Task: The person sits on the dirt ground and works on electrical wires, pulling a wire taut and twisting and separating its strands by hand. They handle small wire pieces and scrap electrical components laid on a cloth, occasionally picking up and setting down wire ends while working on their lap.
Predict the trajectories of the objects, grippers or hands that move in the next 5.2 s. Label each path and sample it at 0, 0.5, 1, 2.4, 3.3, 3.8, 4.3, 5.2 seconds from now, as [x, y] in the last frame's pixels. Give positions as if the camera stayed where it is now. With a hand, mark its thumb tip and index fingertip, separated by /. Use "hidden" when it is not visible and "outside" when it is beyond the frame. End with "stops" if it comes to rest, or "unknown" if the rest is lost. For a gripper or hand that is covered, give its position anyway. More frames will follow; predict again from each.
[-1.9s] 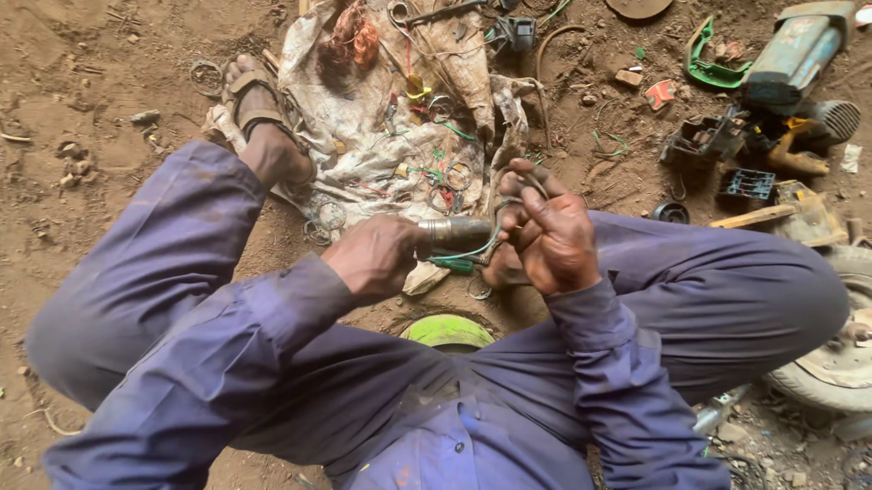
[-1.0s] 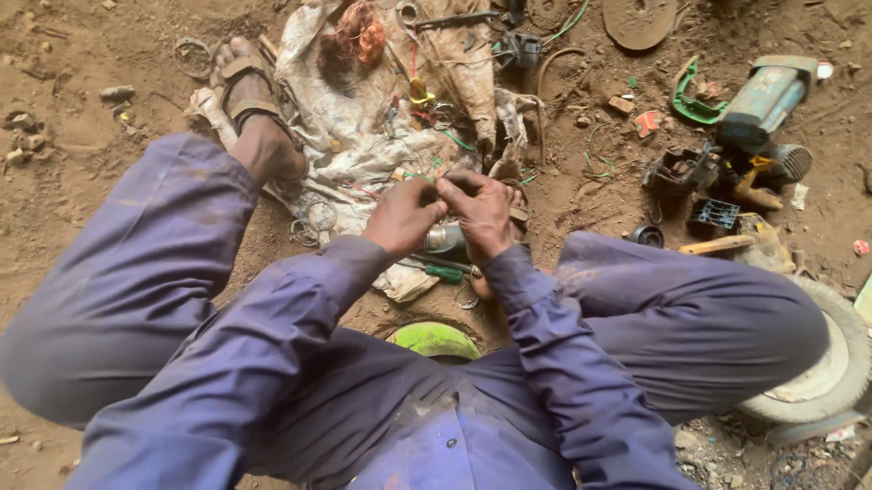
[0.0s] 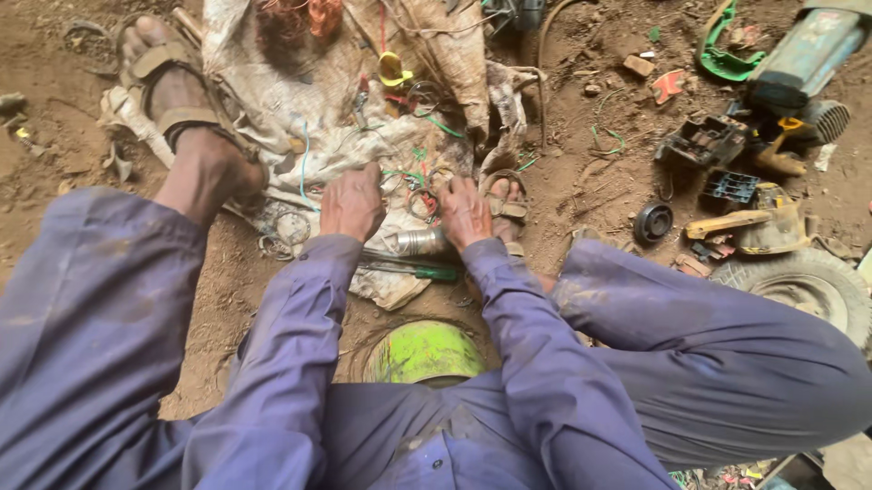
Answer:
teal insulated wire: [302, 174] [353, 188] [397, 199] [410, 205] [400, 203] [399, 207] [389, 223] [447, 221]
small metal blade: hidden [545, 163] [546, 166] [470, 200] [465, 209] hidden hidden [456, 226]
left hand: [376, 186]/[374, 185] [456, 179]/[453, 176] [482, 191]/[470, 194] [462, 203]/[455, 206] [454, 211]/[449, 213] [449, 218]/[451, 219] [451, 221]/[446, 224] [445, 232]/[440, 234]
right hand: [448, 201]/[445, 198] [544, 166]/[547, 154] [547, 168]/[548, 166] [472, 187]/[477, 189] [473, 179]/[473, 191] [466, 195]/[475, 193] [465, 194]/[468, 193] [455, 208]/[451, 217]

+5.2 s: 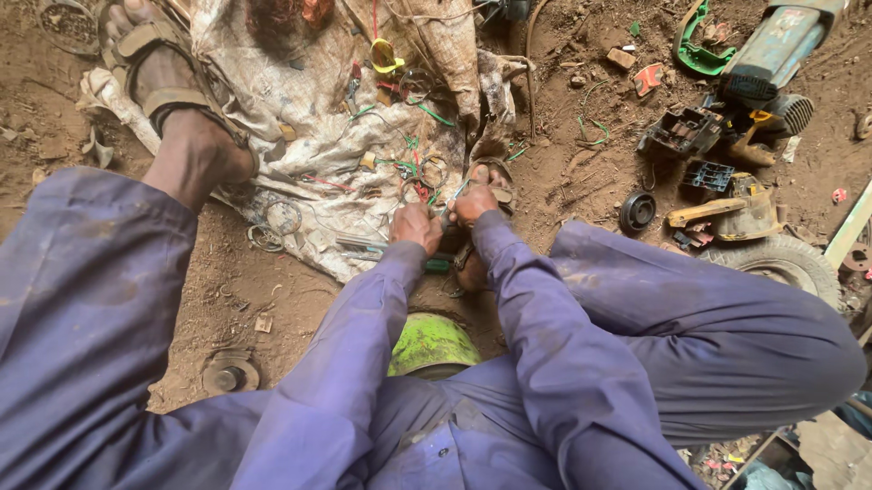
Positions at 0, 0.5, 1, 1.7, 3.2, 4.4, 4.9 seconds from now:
teal insulated wire: [441, 207] [437, 215] [430, 214] [423, 223] [412, 233] [403, 237] [406, 243]
small metal blade: [451, 212] [443, 224] [437, 218] [434, 227] [398, 256] hidden [430, 217]
left hand: [440, 217]/[435, 219] [428, 226]/[422, 228] [418, 233]/[416, 233] [408, 240]/[406, 237] [375, 255]/[364, 252] [348, 275]/[340, 264] [364, 277]/[355, 268]
right hand: [449, 194]/[446, 203] [437, 205]/[435, 211] [430, 202]/[429, 210] [428, 206]/[431, 218] [388, 240]/[390, 243] [421, 227]/[421, 232] [427, 209]/[429, 219]

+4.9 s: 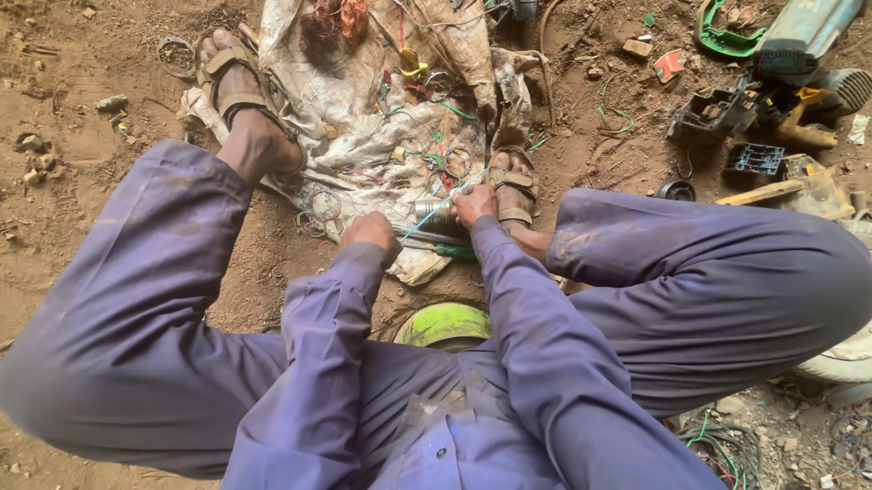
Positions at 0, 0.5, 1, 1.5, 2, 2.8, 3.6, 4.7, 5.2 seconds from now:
left hand: [388, 242]/[382, 237] [390, 236]/[388, 234] [387, 236]/[384, 235] [381, 241]/[373, 235] [396, 241]/[381, 245] [395, 242]/[379, 242] [396, 242]/[384, 244] [367, 228]/[369, 228] [386, 229]/[383, 240]
right hand: [450, 188]/[452, 198] [438, 197]/[440, 203] [414, 212]/[416, 214] [446, 198]/[446, 205] [447, 188]/[447, 195] [435, 194]/[438, 202] [417, 207]/[422, 212] [447, 186]/[446, 197] [435, 191]/[436, 199]

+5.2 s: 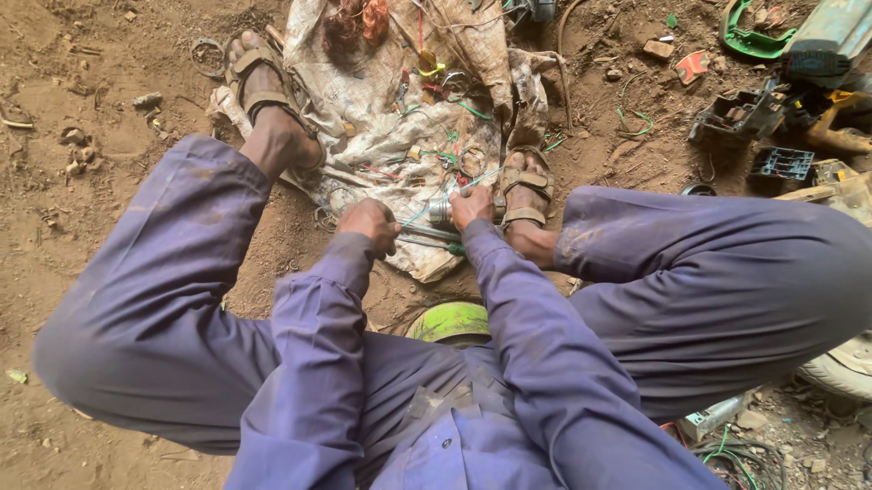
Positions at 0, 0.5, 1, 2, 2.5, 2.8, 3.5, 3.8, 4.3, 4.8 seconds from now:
teal insulated wire: [433, 204] [434, 203] [438, 197] [444, 192] [439, 196] [434, 196] [429, 214] [449, 215] [465, 214] [462, 213]
left hand: [399, 223]/[396, 234] [400, 227]/[393, 232] [392, 226]/[384, 225] [379, 205]/[375, 209] [369, 200]/[370, 200] [376, 201]/[373, 199] [369, 206]/[365, 216] [398, 237]/[394, 251] [424, 259]/[422, 267] [421, 264]/[421, 270]
right hand: [449, 188]/[449, 196] [426, 197]/[426, 206] [406, 208]/[407, 214] [426, 199]/[425, 211] [431, 205]/[430, 214] [433, 206]/[432, 210] [470, 182]/[468, 187] [479, 183]/[476, 193] [475, 190]/[478, 197] [470, 190]/[476, 198]

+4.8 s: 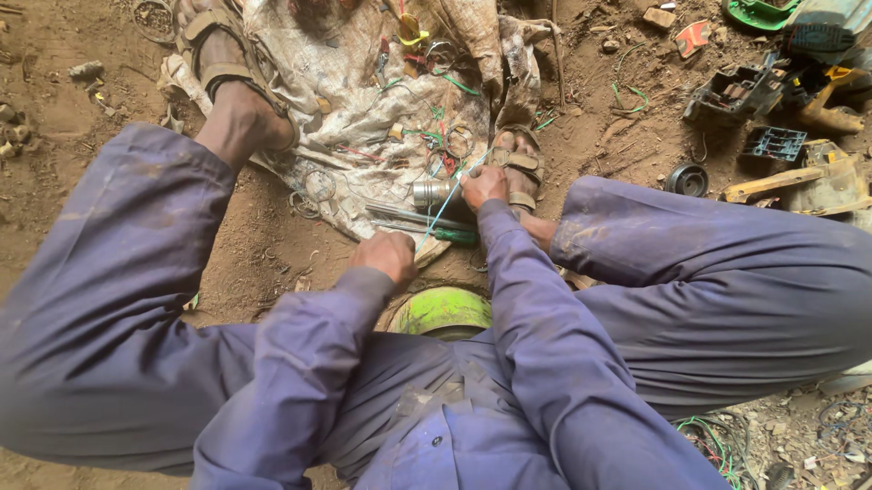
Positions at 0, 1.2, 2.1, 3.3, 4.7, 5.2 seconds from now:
teal insulated wire: [448, 199] [457, 198] [451, 193] [438, 200] [437, 200] [400, 199]
small metal blade: [463, 176] hidden [446, 196] hidden [453, 182] hidden
left hand: [406, 256]/[407, 261] [421, 264]/[415, 267] [421, 258]/[419, 264] [398, 249]/[398, 245] [397, 249]/[397, 247] [373, 247]/[371, 237]
right hand: [457, 173]/[462, 182] [470, 181]/[470, 180] [440, 193]/[444, 198] [453, 169]/[461, 176] [445, 176]/[447, 181] [417, 178]/[419, 182]

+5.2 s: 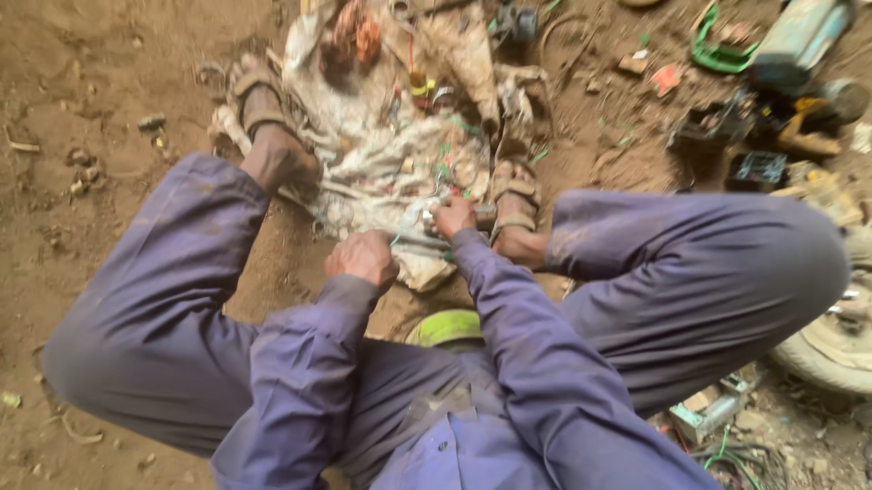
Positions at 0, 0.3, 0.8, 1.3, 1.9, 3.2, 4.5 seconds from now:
teal insulated wire: [411, 218] [387, 197] [386, 138] [409, 132] outside [560, 81] [576, 70]
left hand: [387, 256]/[384, 249] [353, 254]/[347, 242] [363, 174]/[351, 178] [374, 136]/[365, 149] outside [542, 66]/[526, 73] [551, 88]/[548, 82]
right hand: [427, 201]/[428, 205] [445, 186]/[457, 187] [443, 156]/[451, 152] [464, 99]/[460, 88] [535, 8]/[534, 13] [589, 89]/[570, 97] [609, 63]/[605, 55]

